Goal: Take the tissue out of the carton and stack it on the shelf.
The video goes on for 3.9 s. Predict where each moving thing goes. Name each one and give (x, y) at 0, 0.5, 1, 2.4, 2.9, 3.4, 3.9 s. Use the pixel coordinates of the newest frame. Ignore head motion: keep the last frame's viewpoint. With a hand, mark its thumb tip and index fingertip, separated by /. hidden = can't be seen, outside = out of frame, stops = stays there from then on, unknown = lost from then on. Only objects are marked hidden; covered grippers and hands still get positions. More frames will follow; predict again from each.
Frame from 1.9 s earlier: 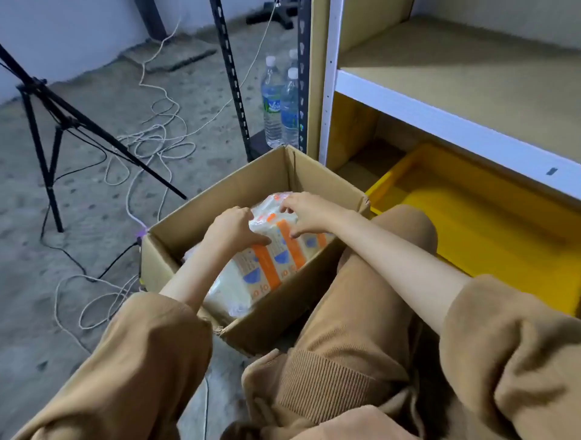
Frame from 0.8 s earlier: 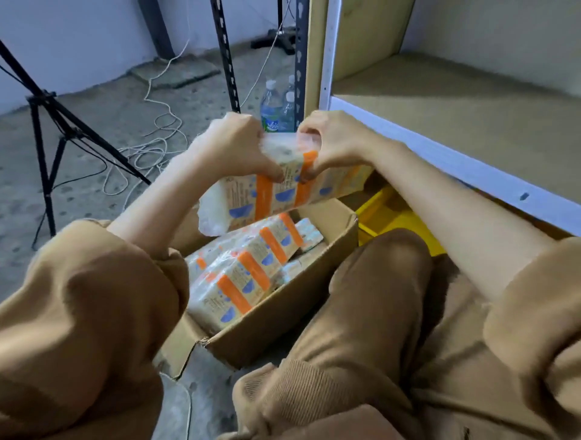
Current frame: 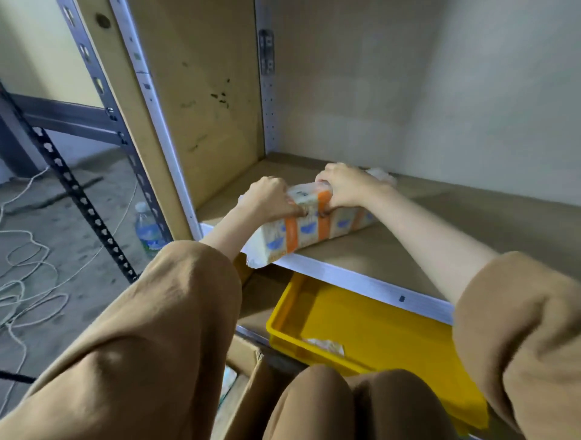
white and orange tissue multipack: (313, 220) (297, 200) (282, 183) (265, 168) stops
white and orange tissue multipack: (173, 428) (173, 428) (173, 428) (173, 428) outside outside (156, 334)
left hand: (305, 208)/(284, 193) (265, 197)/(255, 194) (267, 209)/(248, 185) (193, 327)/(196, 309) outside outside (139, 368)/(107, 340)
right hand: (320, 211)/(317, 182) (318, 241)/(330, 226) (300, 225)/(315, 214) (218, 313)/(214, 299) (156, 438)/(144, 406) outside/(120, 434) (165, 347)/(155, 302)

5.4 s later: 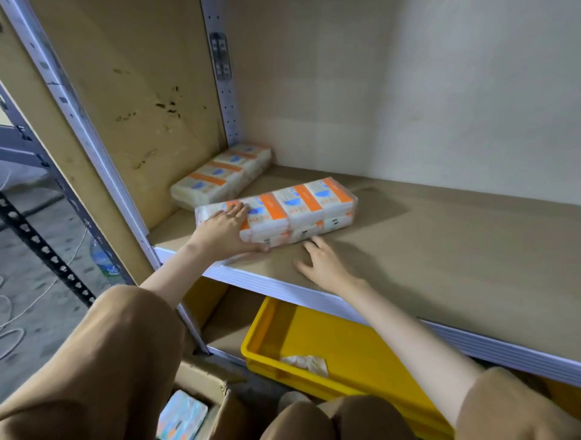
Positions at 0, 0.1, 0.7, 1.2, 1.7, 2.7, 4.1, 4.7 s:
white and orange tissue multipack: (277, 215) (277, 215) (250, 142) (219, 152) (221, 151) (221, 158) stops
white and orange tissue multipack: hidden hidden hidden hidden hidden outside outside (259, 236)
left hand: (268, 244)/(247, 202) (262, 248)/(248, 201) (231, 142)/(214, 133) (219, 166)/(199, 150) (230, 165)/(208, 155) outside (27, 435)/(4, 372) (262, 240)/(244, 189)
right hand: (294, 261)/(304, 251) (290, 260)/(301, 243) (255, 236)/(279, 214) (257, 238)/(277, 215) (259, 237)/(274, 223) outside (87, 386)/(76, 335) (296, 230)/(293, 192)

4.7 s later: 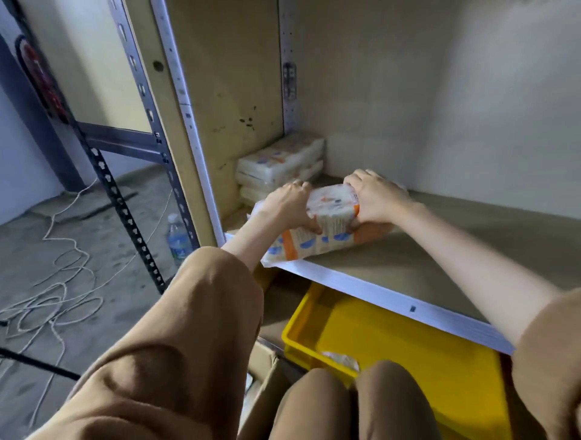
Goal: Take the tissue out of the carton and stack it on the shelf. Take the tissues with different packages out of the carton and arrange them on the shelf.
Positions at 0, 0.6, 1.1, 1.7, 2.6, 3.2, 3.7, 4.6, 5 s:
white and orange tissue multipack: (322, 222) (327, 217) (326, 213) (315, 122) (286, 135) (280, 140) stops
pink pocket tissue pack: (156, 426) (156, 426) (156, 426) (156, 426) (156, 426) (156, 426) (156, 426) (155, 437) outside
blue pocket tissue pack: (231, 381) (231, 381) (231, 381) (231, 381) (231, 381) (231, 381) (231, 381) (224, 398) (228, 398)
left hand: (322, 229)/(309, 187) (328, 204)/(305, 191) (316, 233)/(302, 193) (311, 127)/(293, 119) (298, 146)/(276, 131) (240, 230)/(237, 223) (146, 408)/(154, 394) (124, 432)/outside (135, 433)/(125, 432)
right hand: (349, 224)/(349, 193) (358, 231)/(356, 213) (333, 248)/(347, 230) (310, 225)/(327, 212) (310, 221)/(323, 211) (263, 274)/(264, 262) (219, 374)/(219, 357) (207, 373)/(228, 372) (202, 373)/(217, 382)

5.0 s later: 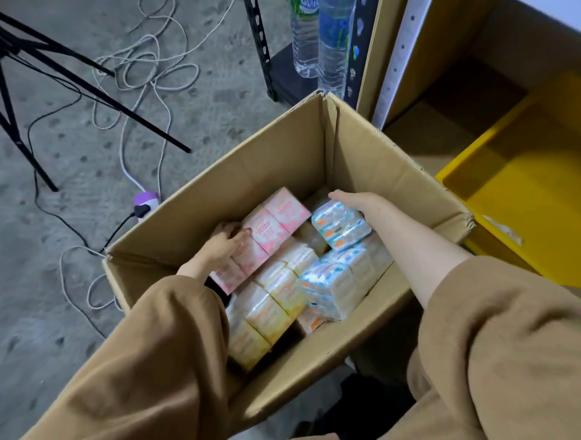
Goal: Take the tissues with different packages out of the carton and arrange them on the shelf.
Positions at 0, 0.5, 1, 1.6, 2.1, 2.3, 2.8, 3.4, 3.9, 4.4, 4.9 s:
pink pocket tissue pack: (259, 238) (259, 243) (264, 243) (262, 246) (218, 179) (276, 81) outside outside outside outside outside
blue pocket tissue pack: (340, 224) (361, 230) (343, 240) (352, 230) (427, 177) outside hidden hidden hidden outside outside
left hand: (250, 229)/(239, 222) (263, 245)/(239, 222) (268, 253)/(247, 226) (273, 261)/(255, 238) (245, 219)/(206, 168) (315, 126)/(256, 49) unknown
right hand: (325, 196)/(336, 207) (348, 231)/(361, 222) (320, 235)/(346, 224) (331, 233)/(360, 212) (413, 187)/(446, 157) outside unknown

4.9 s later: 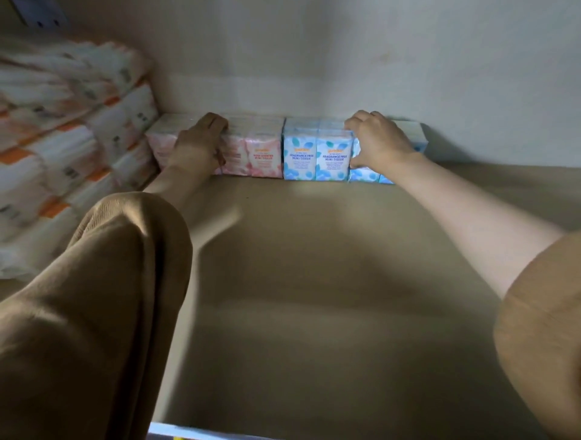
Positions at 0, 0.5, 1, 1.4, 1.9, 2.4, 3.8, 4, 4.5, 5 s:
left hand: (216, 159)/(220, 125) (215, 161)/(216, 141) outside outside outside outside outside outside unknown
right hand: (353, 163)/(351, 125) (320, 167)/(325, 140) outside/(25, 427) outside outside outside outside outside outside outside

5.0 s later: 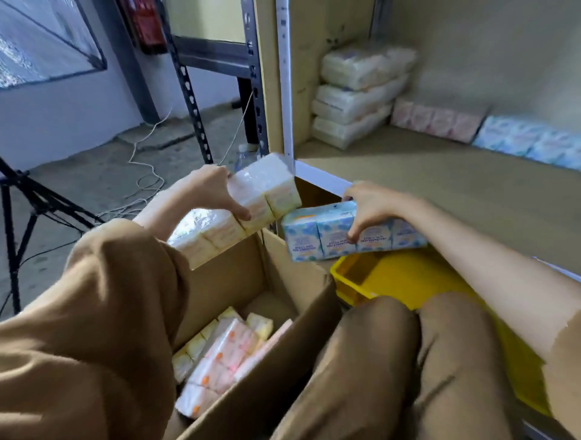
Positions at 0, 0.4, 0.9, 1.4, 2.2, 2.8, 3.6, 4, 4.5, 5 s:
yellow pocket tissue pack: (234, 210) (391, 130) (464, 156) (463, 157) (455, 155) (457, 154) (455, 138) (444, 118) stops
blue pocket tissue pack: (354, 230) (546, 195) outside outside outside outside outside (555, 149) stops
left hand: (253, 219)/(231, 180) (393, 152)/(382, 90) (450, 178)/(476, 134) (455, 167)/(462, 139) (447, 164)/(459, 139) (448, 164)/(461, 138) (431, 155)/(445, 129) (420, 136)/(434, 112) (425, 127)/(433, 108) (371, 175)/(369, 168)
right hand: (346, 242)/(342, 209) (515, 208)/(535, 153) outside outside outside outside outside (559, 162)/(565, 137) (538, 161)/(558, 139) (403, 182)/(402, 171)

